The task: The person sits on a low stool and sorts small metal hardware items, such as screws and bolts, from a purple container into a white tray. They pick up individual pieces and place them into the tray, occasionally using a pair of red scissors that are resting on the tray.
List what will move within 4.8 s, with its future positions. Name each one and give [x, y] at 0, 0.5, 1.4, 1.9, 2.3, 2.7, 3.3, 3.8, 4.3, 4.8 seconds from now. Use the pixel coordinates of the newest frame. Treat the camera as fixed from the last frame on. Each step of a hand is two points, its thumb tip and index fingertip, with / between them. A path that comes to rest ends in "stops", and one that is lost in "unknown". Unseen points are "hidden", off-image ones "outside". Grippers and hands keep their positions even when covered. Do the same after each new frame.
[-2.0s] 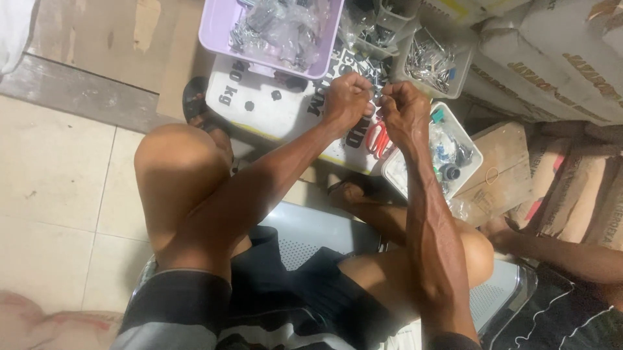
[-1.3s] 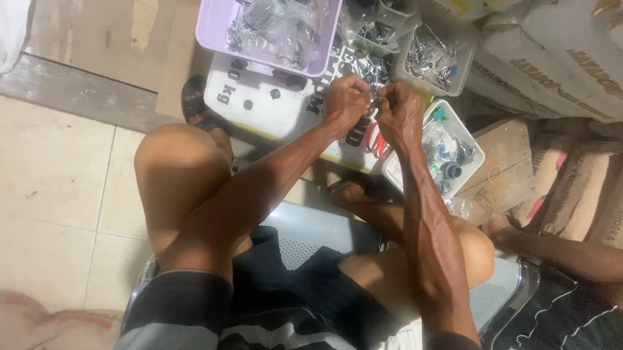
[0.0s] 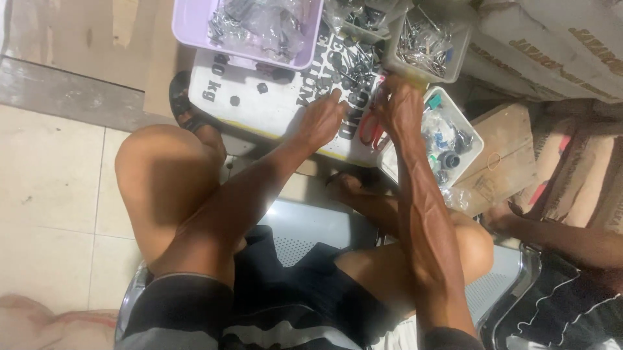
small metal screw: hidden hidden hidden hidden hidden hidden hidden [370, 98] [356, 90] [363, 88]
left hand: [339, 110]/[340, 113] [356, 100]/[355, 104] [372, 63]/[371, 61] [383, 69]/[389, 73] [348, 115]/[348, 113] [325, 97]/[324, 93] [318, 95]/[320, 91] [337, 83]/[335, 89] [343, 75]/[348, 75] [355, 78]/[360, 80]
right hand: [384, 92]/[381, 88] [378, 108]/[376, 107] [402, 85]/[390, 73] [399, 73]/[399, 72] [370, 80]/[370, 78] [385, 93]/[384, 91] [379, 113]/[376, 108] [371, 103]/[369, 95] [361, 97]/[359, 85] [367, 93]/[365, 82]

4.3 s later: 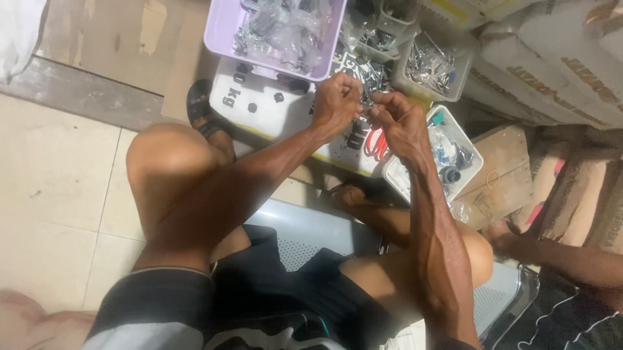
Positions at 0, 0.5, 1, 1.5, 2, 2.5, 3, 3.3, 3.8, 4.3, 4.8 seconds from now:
small metal screw: [367, 102] [374, 101] [381, 97] hidden hidden hidden hidden hidden hidden hidden hidden
small metal screw: hidden hidden hidden hidden hidden [385, 96] [375, 105] [374, 105] [379, 97] hidden hidden
left hand: [355, 88]/[361, 89] [366, 91]/[371, 94] [356, 94]/[367, 97] [353, 106]/[354, 108] [361, 98]/[368, 109] [359, 91]/[363, 83] [364, 91]/[368, 88] [367, 93]/[372, 92] [374, 90]/[379, 94] [359, 107]/[356, 109] [358, 123]/[355, 125]
right hand: [372, 108]/[371, 97] [378, 105]/[377, 94] [392, 100]/[392, 101] [395, 112]/[397, 112] [386, 115]/[386, 113] [386, 102]/[389, 90] [378, 109]/[376, 102] [380, 109]/[378, 102] [382, 96]/[383, 98] [378, 108]/[386, 106] [375, 107]/[379, 101]

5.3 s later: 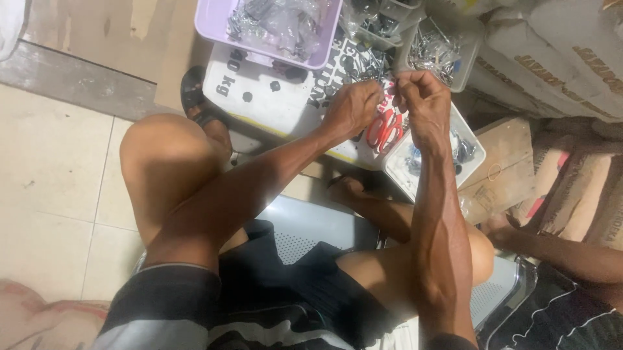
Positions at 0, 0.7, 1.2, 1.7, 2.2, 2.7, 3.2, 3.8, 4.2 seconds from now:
small metal screw: [395, 81] [400, 85] [410, 92] hidden hidden hidden hidden hidden hidden
small metal screw: hidden hidden hidden hidden hidden [387, 77] [399, 75] [399, 76] [406, 90]
left hand: [376, 96]/[378, 103] [395, 92]/[397, 92] [404, 82]/[412, 79] [359, 93]/[355, 92] [387, 91]/[378, 90] [379, 88]/[382, 83] [385, 84]/[387, 90] [395, 67]/[395, 73] [395, 84]/[394, 86]
right hand: [403, 82]/[398, 79] [403, 85]/[406, 84] [400, 97]/[414, 87] [391, 100]/[399, 93] [370, 104]/[376, 96] [393, 87]/[388, 76] [405, 77]/[403, 74] [397, 80]/[401, 77] [404, 96]/[405, 88]

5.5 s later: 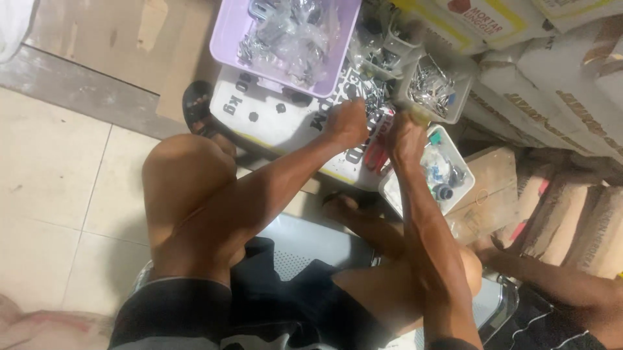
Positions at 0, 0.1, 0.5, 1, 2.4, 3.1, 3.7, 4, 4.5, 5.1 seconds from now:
small metal screw: hidden hidden hidden hidden [410, 109] [395, 108] hidden hidden hidden hidden
left hand: [360, 123]/[358, 112] [359, 126]/[358, 116] [369, 132]/[366, 131] [366, 125]/[362, 124] [398, 109]/[396, 115] [391, 103]/[384, 103] [360, 115]/[359, 114] [362, 117]/[361, 111] [355, 132]/[350, 126] [387, 109]/[383, 117]
right hand: [397, 116]/[393, 114] [391, 128]/[392, 124] [386, 131]/[394, 124] [424, 157]/[420, 153] [422, 117]/[420, 114] [393, 114]/[396, 108] [417, 160]/[421, 156] [412, 166]/[420, 162] [365, 120]/[367, 113] [413, 121]/[412, 107]

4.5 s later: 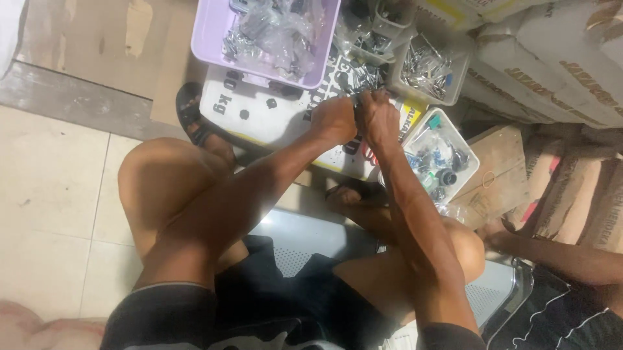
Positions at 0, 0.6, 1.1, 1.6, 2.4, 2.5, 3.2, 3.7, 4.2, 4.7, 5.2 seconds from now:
small metal screw: hidden [407, 98] [395, 98] [398, 116] hidden hidden hidden hidden hidden hidden hidden
left hand: [351, 124]/[346, 117] [381, 97]/[378, 106] [386, 102]/[382, 107] [391, 112]/[387, 117] [342, 121]/[341, 120] [347, 121]/[338, 120] [381, 93]/[386, 96] [383, 88]/[387, 94] [355, 91]/[351, 93] [345, 108]/[351, 110] [350, 121]/[353, 117]
right hand: [363, 110]/[363, 103] [410, 107]/[408, 93] [398, 106]/[396, 96] [399, 120]/[403, 123] [376, 101]/[372, 95] [374, 102]/[370, 100] [393, 103]/[391, 99] [387, 104]/[388, 102] [425, 149]/[423, 147] [382, 100]/[378, 92] [366, 94]/[369, 98]

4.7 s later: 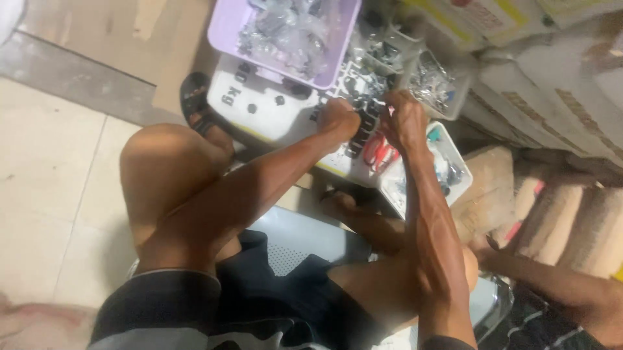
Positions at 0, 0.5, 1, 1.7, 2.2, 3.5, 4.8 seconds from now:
small metal screw: hidden hidden [418, 108] [417, 101] [404, 120] hidden hidden
left hand: [349, 113]/[354, 115] [354, 126]/[355, 122] [425, 103]/[413, 106] [407, 99]/[409, 106] [399, 114]/[394, 117] [385, 84]/[391, 88] [425, 95]/[415, 87]
right hand: [384, 108]/[381, 101] [370, 101]/[372, 106] [428, 104]/[423, 110] [423, 111]/[423, 110] [397, 127]/[407, 122] [375, 108]/[376, 116] [425, 108]/[423, 108]

